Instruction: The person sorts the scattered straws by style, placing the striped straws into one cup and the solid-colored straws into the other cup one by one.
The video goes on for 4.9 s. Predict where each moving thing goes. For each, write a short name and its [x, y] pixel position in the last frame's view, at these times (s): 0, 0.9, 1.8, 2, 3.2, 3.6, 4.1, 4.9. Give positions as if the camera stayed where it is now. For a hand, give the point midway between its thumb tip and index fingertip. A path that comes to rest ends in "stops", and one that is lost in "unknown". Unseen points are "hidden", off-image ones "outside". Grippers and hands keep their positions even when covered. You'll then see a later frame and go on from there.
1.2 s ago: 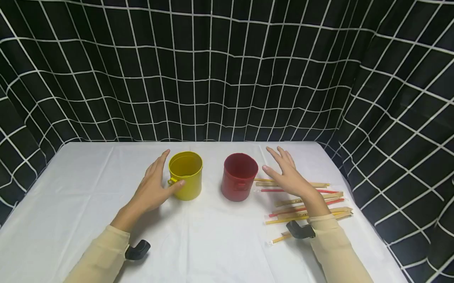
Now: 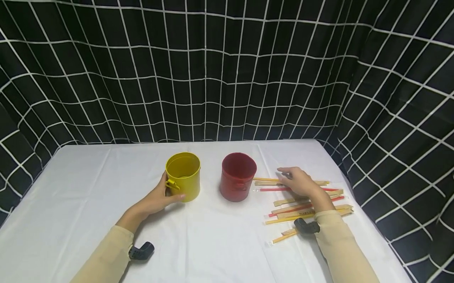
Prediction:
yellow straw in clear wrapper: [291, 181] [291, 183] [290, 183] [290, 184] [289, 162] [288, 151] [295, 145] [314, 138]
right hand: [282, 170] [286, 180] [287, 179] [287, 181] [292, 159] [294, 151] [297, 146] [306, 139]

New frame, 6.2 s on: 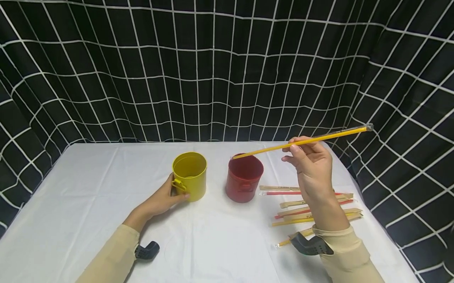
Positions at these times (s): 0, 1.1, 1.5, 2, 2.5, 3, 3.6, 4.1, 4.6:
yellow straw in clear wrapper: [301, 142] [260, 141] [248, 146] [229, 158] [217, 166] [212, 168] stops
right hand: [294, 144] [260, 142] [250, 146] [233, 159] [227, 163] [233, 162] [269, 163] [289, 172] [290, 177]

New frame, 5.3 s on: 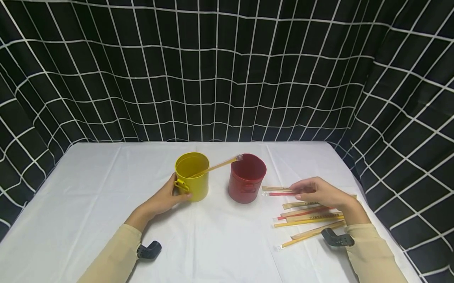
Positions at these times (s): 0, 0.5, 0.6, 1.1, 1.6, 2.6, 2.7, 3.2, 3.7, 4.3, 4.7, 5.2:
red straw in clear wrapper: [308, 194] [309, 194] [309, 194] [311, 194] [309, 183] [316, 160] [313, 161] [295, 158] [264, 153] [249, 151] [230, 163] [223, 163]
right hand: [296, 189] [295, 190] [295, 191] [296, 190] [300, 178] [319, 155] [317, 156] [300, 154] [275, 148] [260, 148] [241, 158] [244, 155]

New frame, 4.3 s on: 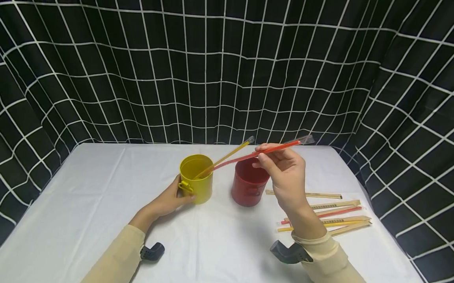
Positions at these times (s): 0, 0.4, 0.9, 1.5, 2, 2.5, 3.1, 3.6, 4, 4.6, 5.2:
red straw in clear wrapper: [254, 154] [234, 165] [227, 166] stops
right hand: [265, 151] [246, 161] [249, 158] [261, 155] [270, 151] [284, 146] [304, 171] [307, 191] [308, 205] [310, 211] [312, 212]

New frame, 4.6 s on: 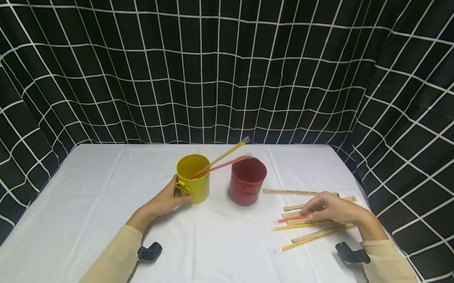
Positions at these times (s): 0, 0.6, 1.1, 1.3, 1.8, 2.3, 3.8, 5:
red straw in clear wrapper: [318, 215] [318, 215] [320, 213] [322, 208] [323, 186] [326, 173] [287, 159] [246, 157]
right hand: [307, 209] [309, 211] [310, 209] [311, 205] [318, 182] [325, 169] [289, 156] [254, 154]

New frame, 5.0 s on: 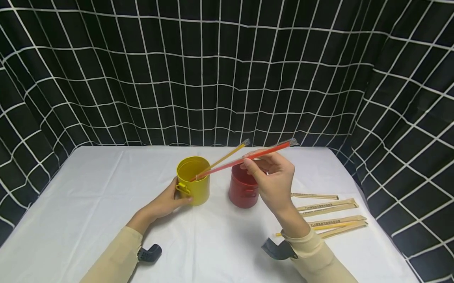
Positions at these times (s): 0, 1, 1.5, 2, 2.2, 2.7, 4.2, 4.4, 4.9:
red straw in clear wrapper: [246, 159] [229, 166] [222, 165] stops
right hand: [254, 156] [239, 163] [236, 164] [238, 166] [239, 166] [252, 155] [294, 177] [299, 189] [319, 219]

